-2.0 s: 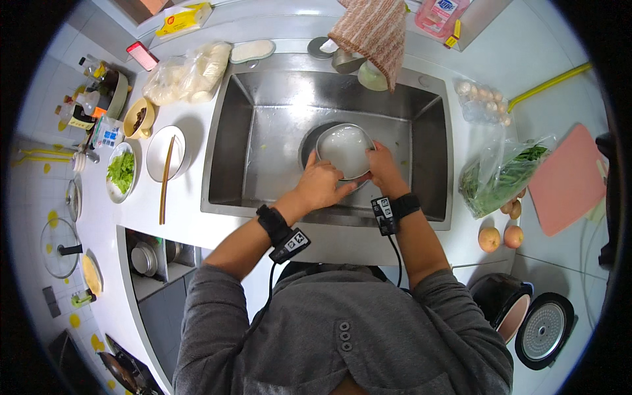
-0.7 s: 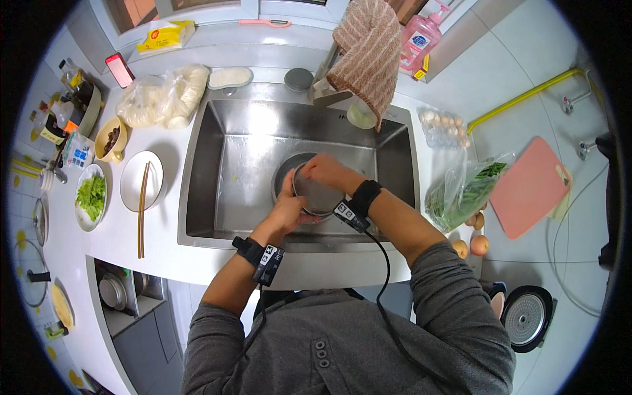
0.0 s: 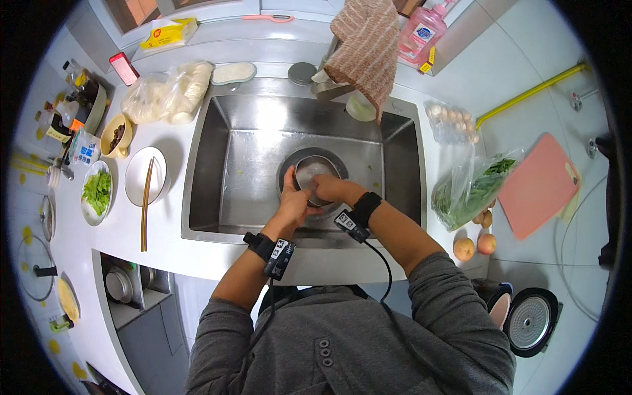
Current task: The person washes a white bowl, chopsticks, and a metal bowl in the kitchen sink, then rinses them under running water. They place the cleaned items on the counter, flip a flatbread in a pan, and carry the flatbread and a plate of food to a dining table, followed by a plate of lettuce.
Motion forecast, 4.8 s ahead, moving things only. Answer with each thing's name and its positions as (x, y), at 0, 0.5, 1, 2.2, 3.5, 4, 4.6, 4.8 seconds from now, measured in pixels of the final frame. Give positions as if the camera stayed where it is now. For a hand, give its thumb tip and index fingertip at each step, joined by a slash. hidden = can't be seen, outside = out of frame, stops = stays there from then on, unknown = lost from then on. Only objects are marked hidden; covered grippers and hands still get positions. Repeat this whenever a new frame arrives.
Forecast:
small stainless steel bowl: (316, 180) (325, 186) (334, 184) (331, 167) (334, 161) (328, 156) (337, 171) (335, 159)
left hand: (310, 193)/(296, 169) (302, 183)/(313, 188) (324, 180)/(324, 185) (322, 157)/(322, 159) (329, 145)/(334, 148) (298, 147)/(301, 147) (330, 156)/(335, 159) (315, 138)/(320, 141)
right hand: (315, 190)/(310, 188) (339, 163)/(334, 162) (345, 150)/(336, 160) (343, 90)/(343, 90) (328, 132)/(330, 127) (354, 138)/(339, 136) (333, 136)/(324, 140) (356, 136)/(338, 132)

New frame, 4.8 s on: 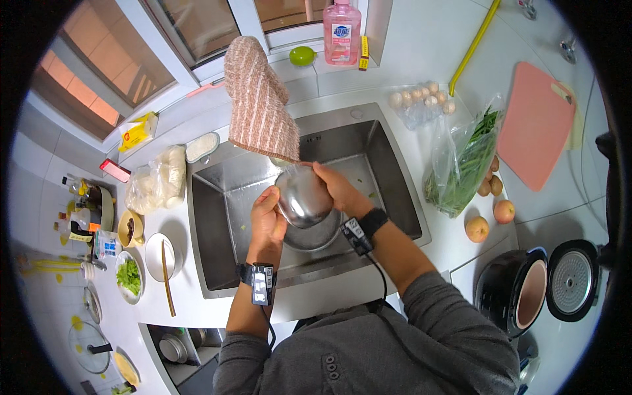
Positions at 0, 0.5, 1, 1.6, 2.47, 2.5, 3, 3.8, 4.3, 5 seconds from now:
small stainless steel bowl: (303, 196) (295, 179) (314, 184) (310, 191) (302, 193) (305, 196) (302, 191) (214, 270) (191, 296) (172, 300)
white ceramic bowl: (161, 257) (161, 257) (161, 257) (161, 257) (161, 257) (161, 257) (161, 257) (161, 257) (161, 257) (173, 251)
pair of long wooden chopsticks: (166, 278) (166, 278) (166, 278) (166, 278) (166, 278) (166, 278) (166, 278) (166, 278) (166, 278) (184, 278)
left hand: (274, 187)/(280, 186) (306, 191)/(306, 192) (283, 207)/(292, 192) (278, 225)/(262, 200) (293, 180)/(304, 182) (296, 182)/(307, 184) (268, 196)/(275, 198) (229, 282)/(228, 291) (207, 313)/(205, 315) (174, 297)/(178, 290)
right hand: (316, 166)/(300, 168) (308, 181)/(298, 187) (326, 202)/(327, 186) (319, 205)/(311, 208) (296, 197)/(291, 177) (296, 193)/(291, 174) (315, 175)/(310, 173) (306, 169)/(301, 170) (197, 250)/(205, 249) (204, 247)/(203, 243)

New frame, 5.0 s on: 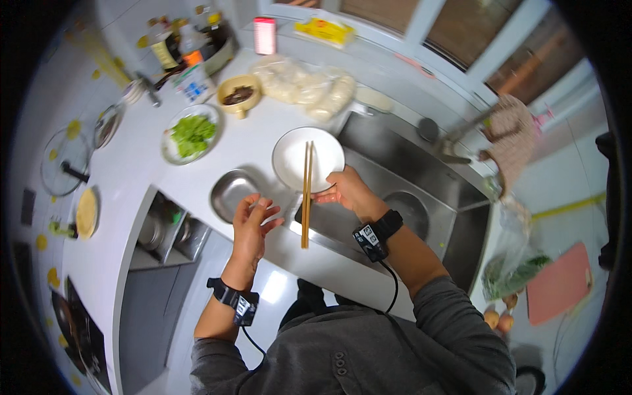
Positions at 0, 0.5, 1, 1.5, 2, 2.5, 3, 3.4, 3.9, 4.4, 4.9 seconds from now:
white ceramic bowl: (308, 159) (430, 201) (452, 209) (455, 209) (450, 215) (453, 231) (443, 218) (447, 229) (441, 219) (453, 221) (460, 205)
pair of long wooden chopsticks: (307, 194) (426, 231) (449, 238) (455, 237) (450, 242) hidden hidden hidden (460, 276) (465, 286) (483, 252)
left hand: (263, 200)/(262, 195) (401, 199)/(401, 193) (421, 203)/(422, 199) (427, 202)/(426, 198) (427, 209)/(422, 200) (428, 208)/(427, 209) (426, 198)/(426, 198) (431, 205)/(430, 206) (415, 199)/(420, 204) (427, 238)/(424, 231) (434, 189)/(435, 189)
right hand: (327, 179)/(320, 173) (453, 201)/(440, 203) (461, 163)/(460, 159) (459, 164)/(458, 161) (449, 210)/(448, 211) (413, 238)/(409, 233) (428, 219)/(427, 216) (422, 215)/(417, 213) (449, 219)/(448, 218) (455, 204)/(442, 209) (440, 207)/(448, 197)

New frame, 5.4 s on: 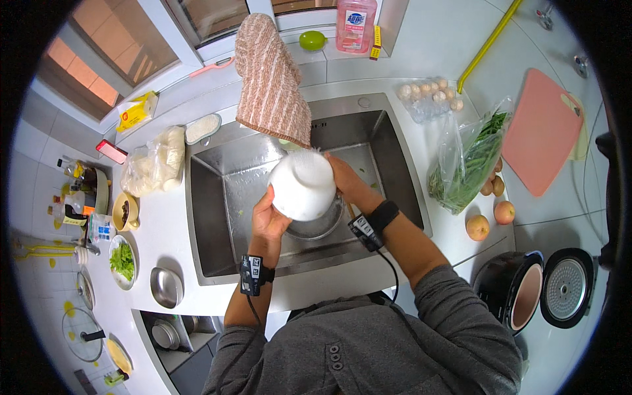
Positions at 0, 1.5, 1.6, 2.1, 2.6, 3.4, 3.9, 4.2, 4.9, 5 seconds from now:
white ceramic bowl: (302, 185) (270, 208) (269, 208) (205, 227) (154, 233) (165, 233) (163, 238) stops
pair of long wooden chopsticks: (351, 210) (382, 166) (394, 174) (333, 203) (267, 231) (240, 233) (318, 218) (203, 253) (159, 318) (163, 310)
left hand: (271, 186)/(284, 175) (247, 210)/(262, 195) (245, 213)/(260, 197) (218, 227)/(221, 233) (182, 241)/(183, 243) (192, 246)/(192, 246) (222, 277)/(215, 260) (207, 290)/(222, 272) (160, 306)/(167, 309) (164, 300)/(171, 305)
right hand: (324, 158)/(314, 167) (349, 102)/(345, 111) (361, 109)/(357, 119) (357, 135)/(341, 154) (313, 208)/(297, 221) (287, 221)/(266, 230) (341, 194)/(334, 205) (243, 250)/(239, 245) (205, 228)/(210, 215) (189, 229)/(198, 213)

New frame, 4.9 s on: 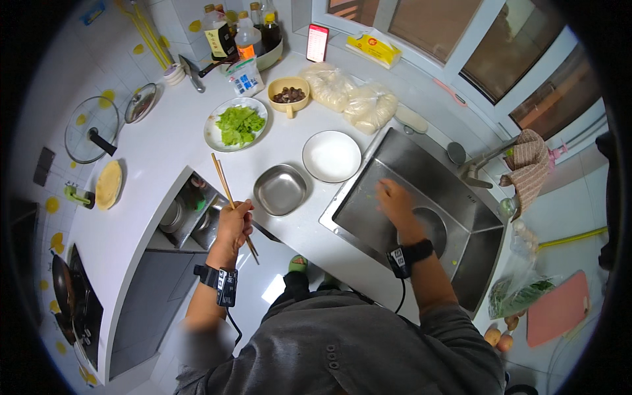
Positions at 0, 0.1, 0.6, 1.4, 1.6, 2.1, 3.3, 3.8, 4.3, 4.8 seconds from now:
small stainless steel bowl: (280, 190) (280, 190) (282, 190) (430, 190) (446, 192) (449, 191) (283, 152) (317, 168) stops
white ceramic bowl: (332, 156) (332, 156) (349, 158) (455, 245) (457, 247) (450, 241) (320, 170) (315, 169) stops
pair of long wooden chopsticks: (234, 207) (241, 203) (256, 182) (432, 200) (442, 212) (436, 219) (241, 161) (282, 155) (318, 179) (296, 206)
left hand: (250, 199)/(254, 207) (255, 197)/(256, 207) (261, 199)/(261, 208) (395, 183)/(426, 161) (406, 186)/(446, 170) (404, 186)/(445, 172) (259, 159)/(260, 157) (297, 160)/(292, 161) (317, 185)/(307, 189) (319, 214)/(306, 211)
right hand: (375, 187)/(379, 182) (361, 174)/(369, 170) (356, 181)/(354, 177) (434, 247)/(423, 232) (436, 247)/(424, 232) (430, 240)/(417, 227) (338, 176)/(347, 176) (350, 178)/(349, 181) (354, 176)/(357, 162) (352, 219)/(359, 217)

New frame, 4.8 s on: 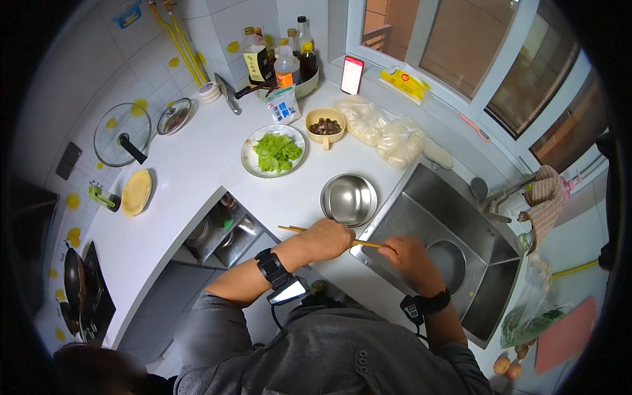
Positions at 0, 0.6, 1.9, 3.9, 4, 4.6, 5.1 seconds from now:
small stainless steel bowl: (349, 199) (349, 199) (347, 199) hidden hidden hidden (227, 248)
white ceramic bowl: (350, 202) (350, 202) (357, 209) (477, 256) (476, 254) (369, 216) (242, 248)
pair of long wooden chopsticks: (336, 238) (328, 238) (255, 150) stops
left hand: (352, 245)/(340, 242) (293, 231)/(279, 233) (261, 163)/(259, 168) (307, 258)/(308, 260) (306, 260)/(308, 262) (268, 281)/(271, 281) (185, 315)/(189, 314)
right hand: (383, 252)/(389, 250) (386, 249)/(390, 257) (370, 214)/(373, 211) (465, 247)/(461, 233) (463, 246)/(459, 231) (368, 233)/(357, 223) (244, 252)/(248, 250)

